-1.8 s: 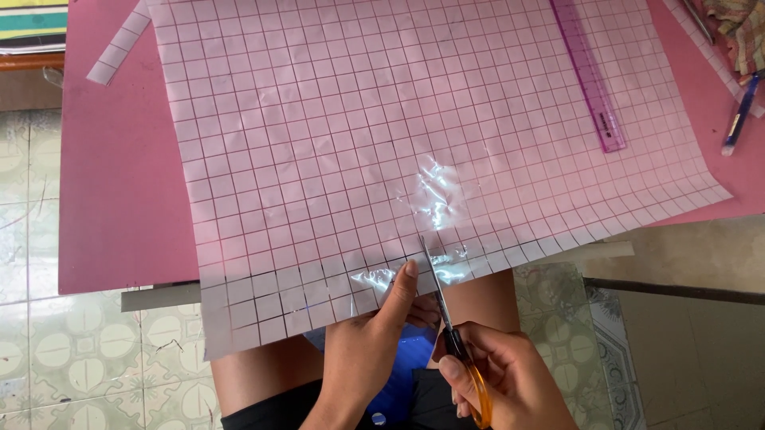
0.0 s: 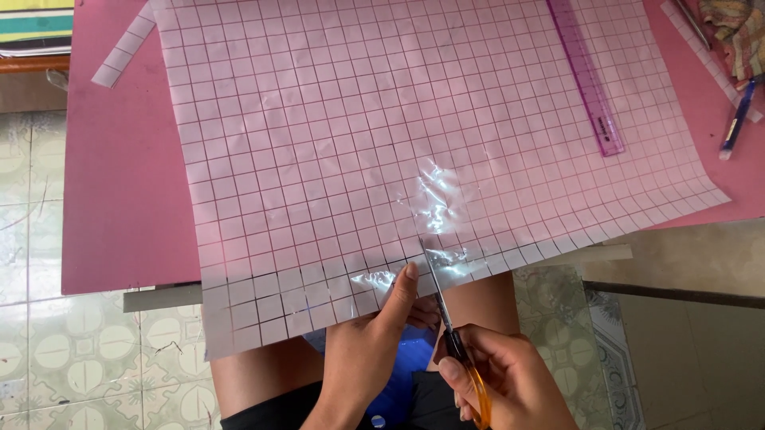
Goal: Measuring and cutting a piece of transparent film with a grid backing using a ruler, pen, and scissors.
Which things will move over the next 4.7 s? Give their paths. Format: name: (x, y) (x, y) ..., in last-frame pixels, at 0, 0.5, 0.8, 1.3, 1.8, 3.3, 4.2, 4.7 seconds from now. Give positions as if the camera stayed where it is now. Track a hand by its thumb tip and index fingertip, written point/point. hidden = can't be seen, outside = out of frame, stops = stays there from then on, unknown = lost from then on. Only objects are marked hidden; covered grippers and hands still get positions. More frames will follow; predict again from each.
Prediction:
orange-handled scissors: (453, 338) (451, 336) (448, 326) (446, 313) (446, 312) stops
left hand: (414, 270)/(436, 323) (412, 265)/(433, 321) (415, 264)/(425, 328) stops
right hand: (438, 361)/(435, 366) (441, 357)/(436, 368) (441, 344)/(427, 352) (438, 332)/(422, 334) (436, 330)/(420, 329) (431, 330)/(423, 338) (434, 326)/(421, 328) (436, 325)/(420, 326)

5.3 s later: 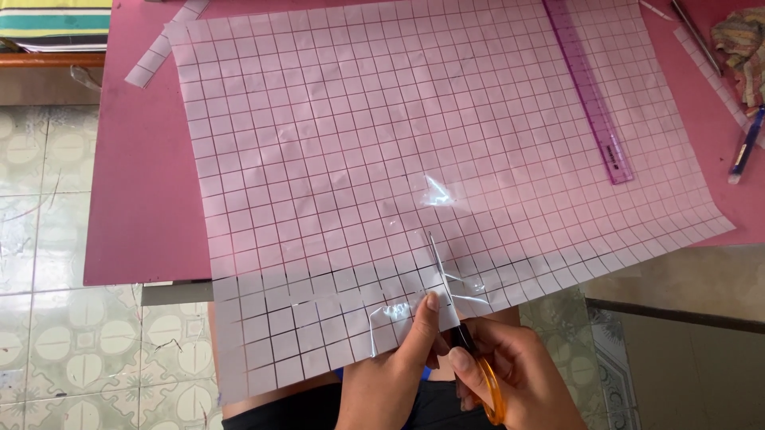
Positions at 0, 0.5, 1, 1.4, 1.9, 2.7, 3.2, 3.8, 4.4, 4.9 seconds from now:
right hand: (450, 351)/(435, 355) (450, 352)/(434, 352) (449, 351)/(435, 356) (450, 352)/(435, 355) (450, 350)/(436, 356) (448, 350)/(434, 353) (446, 350)/(436, 356) (446, 350)/(435, 355) (446, 351)/(442, 364) (445, 351)/(447, 367)

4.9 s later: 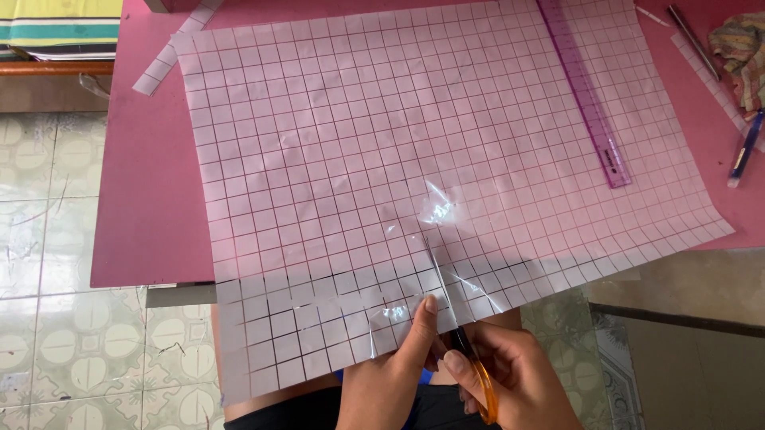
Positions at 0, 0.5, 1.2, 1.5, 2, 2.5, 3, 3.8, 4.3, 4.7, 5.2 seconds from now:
orange-handled scissors: (458, 332) (457, 331) (457, 331) (457, 331) (457, 331) (456, 331) (455, 330) (459, 321) (461, 319) (461, 317) (456, 310)
left hand: (434, 300)/(433, 368) (433, 300)/(432, 368) (433, 298)/(431, 368) (433, 300)/(433, 367) (434, 299)/(432, 368) (433, 299)/(430, 369) (433, 298)/(430, 367) (444, 290)/(430, 349) (466, 287)/(432, 313) (486, 309)/(444, 302) (452, 370)/(421, 322)
right hand: (444, 353)/(446, 370) (444, 354)/(440, 365) (443, 353)/(446, 369) (444, 354)/(445, 370) (444, 353)/(439, 364) (442, 354)/(432, 357) (442, 353)/(429, 354) (447, 340)/(438, 347) (443, 348)/(434, 333) (447, 341)/(438, 312) (449, 328)/(437, 293)

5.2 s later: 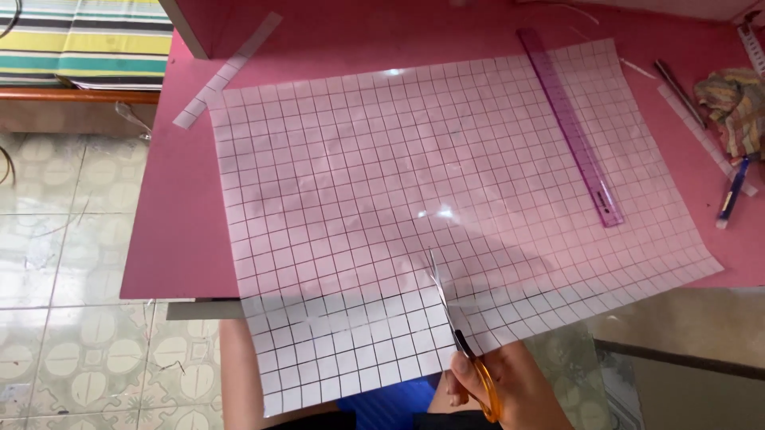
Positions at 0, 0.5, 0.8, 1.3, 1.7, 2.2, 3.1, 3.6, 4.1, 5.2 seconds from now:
grid-backed transparent film sheet: (442, 214) (437, 203) stops
left hand: (454, 396)/(425, 350) (396, 172)/(378, 95) (427, 285)/(421, 178) (406, 273)/(418, 211) (410, 275)/(415, 208) (411, 275)/(411, 204) (408, 268)/(406, 201) stops
right hand: (451, 354)/(440, 319) (444, 350)/(438, 313) (445, 360)/(441, 312) (445, 354)/(439, 322) (447, 353)/(437, 327) (445, 354)/(443, 321) (445, 355)/(442, 343) (445, 355)/(450, 377) (444, 355)/(452, 385) (442, 353)/(459, 388)

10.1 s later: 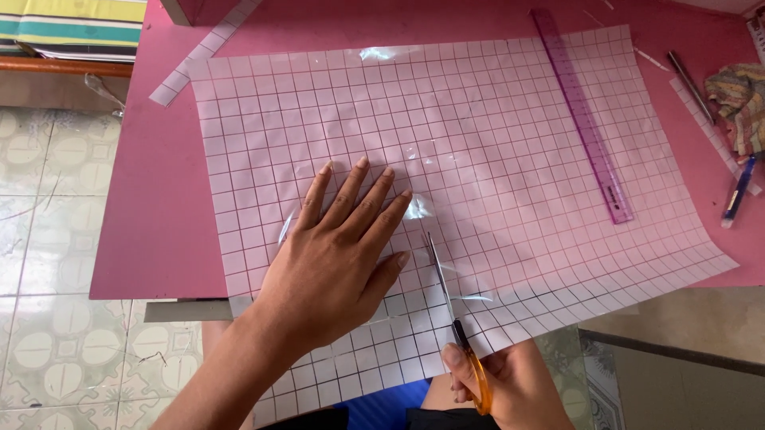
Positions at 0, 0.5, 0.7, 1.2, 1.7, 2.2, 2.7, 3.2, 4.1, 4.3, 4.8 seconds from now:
orange-handled scissors: (458, 326) (457, 321) (456, 320) (455, 320) (454, 319) (453, 319) (453, 318) (453, 319) (452, 311) stops
right hand: (444, 349)/(453, 381) (443, 343)/(452, 338) (443, 342)/(451, 348) (442, 343)/(445, 334) (442, 342)/(449, 336) (438, 341)/(450, 353) (439, 342)/(454, 350) (438, 343)/(452, 363) (440, 335)/(455, 355) stops

